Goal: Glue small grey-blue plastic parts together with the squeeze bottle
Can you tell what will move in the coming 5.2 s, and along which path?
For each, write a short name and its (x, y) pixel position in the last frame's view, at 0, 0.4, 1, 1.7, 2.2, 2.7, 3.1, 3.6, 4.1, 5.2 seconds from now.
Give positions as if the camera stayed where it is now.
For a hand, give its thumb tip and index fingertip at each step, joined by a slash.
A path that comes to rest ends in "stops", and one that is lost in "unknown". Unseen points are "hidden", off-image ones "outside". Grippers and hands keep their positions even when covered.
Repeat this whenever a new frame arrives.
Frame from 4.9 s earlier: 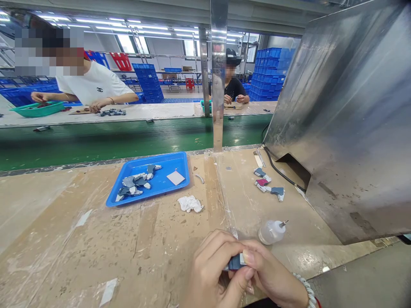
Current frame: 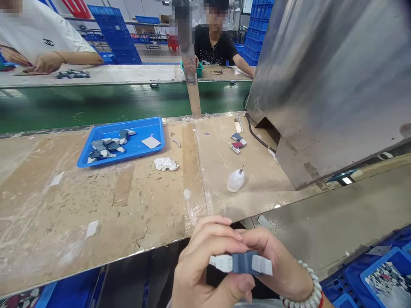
clear squeeze glue bottle: (236, 181) (236, 181) (236, 181) (236, 181) (233, 181) (238, 189) (242, 198) (230, 199) (230, 199) (245, 195)
grey-blue plastic part with white end: (254, 264) (252, 273) (224, 246) (199, 207) (199, 207) (200, 208) (200, 208) (201, 209) (200, 208) (204, 217)
grey-blue plastic part with white end: (229, 263) (226, 272) (207, 247) hidden hidden hidden hidden hidden hidden hidden
left hand: (260, 289)/(246, 255) (260, 297)/(246, 258) (224, 252)/(215, 240) (194, 219)/(199, 215) (187, 223)/(200, 214) (193, 221)/(201, 217) (192, 222)/(201, 218) (191, 224)/(202, 219) (193, 221)/(202, 218) (202, 222)/(205, 222)
right hand: (264, 261)/(227, 279) (267, 268)/(214, 289) (232, 234)/(213, 269) (247, 192)/(247, 194) (228, 191)/(230, 180) unknown

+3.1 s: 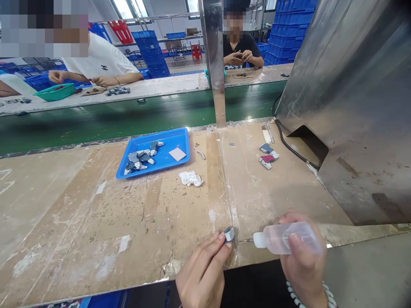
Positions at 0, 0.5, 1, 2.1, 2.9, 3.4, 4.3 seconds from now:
clear squeeze glue bottle: (289, 239) (276, 242) (275, 238) (285, 228) (266, 225) (260, 228) (282, 210)
grey-blue plastic part with white end: (229, 234) (230, 234) (230, 234) (236, 250) (231, 240) (230, 240) (237, 252)
left hand: (220, 250)/(232, 248) (219, 251)/(232, 250) (222, 249)/(232, 249) (235, 258)/(237, 256) (224, 239)/(226, 255) (224, 240)/(226, 254) (234, 265)/(238, 255)
right hand: (287, 233)/(282, 225) (272, 239)/(270, 233) (273, 232)/(270, 229) (290, 221)/(284, 219) (268, 221)/(266, 222) (262, 229)/(263, 227) (291, 218)/(296, 210)

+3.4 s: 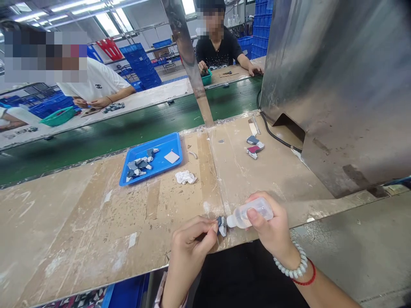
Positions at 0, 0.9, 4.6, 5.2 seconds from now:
clear squeeze glue bottle: (251, 213) (272, 196) (262, 194) (262, 194)
grey-blue plastic part with white end: (222, 226) (228, 234) hidden (225, 227)
left hand: (216, 226)/(219, 238) (226, 246)/(228, 237) unknown
right hand: (243, 211)/(247, 210) (267, 198)/(276, 192) unknown

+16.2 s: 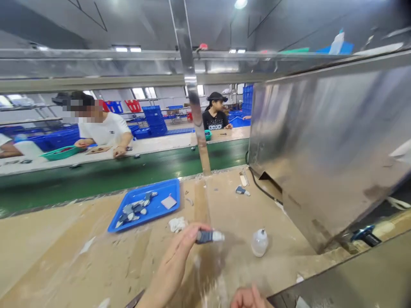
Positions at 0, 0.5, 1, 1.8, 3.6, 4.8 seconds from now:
clear squeeze glue bottle: (259, 243) (259, 243) (259, 243) (259, 243) hidden (253, 264)
maroon plastic part with white end: hidden hidden outside outside (222, 274) (223, 273)
grey-blue plastic part with white end: (209, 236) outside outside outside (219, 281) (220, 281)
left hand: (198, 226)/(210, 232) outside outside outside (216, 295)/(226, 288) (217, 296)/(226, 287)

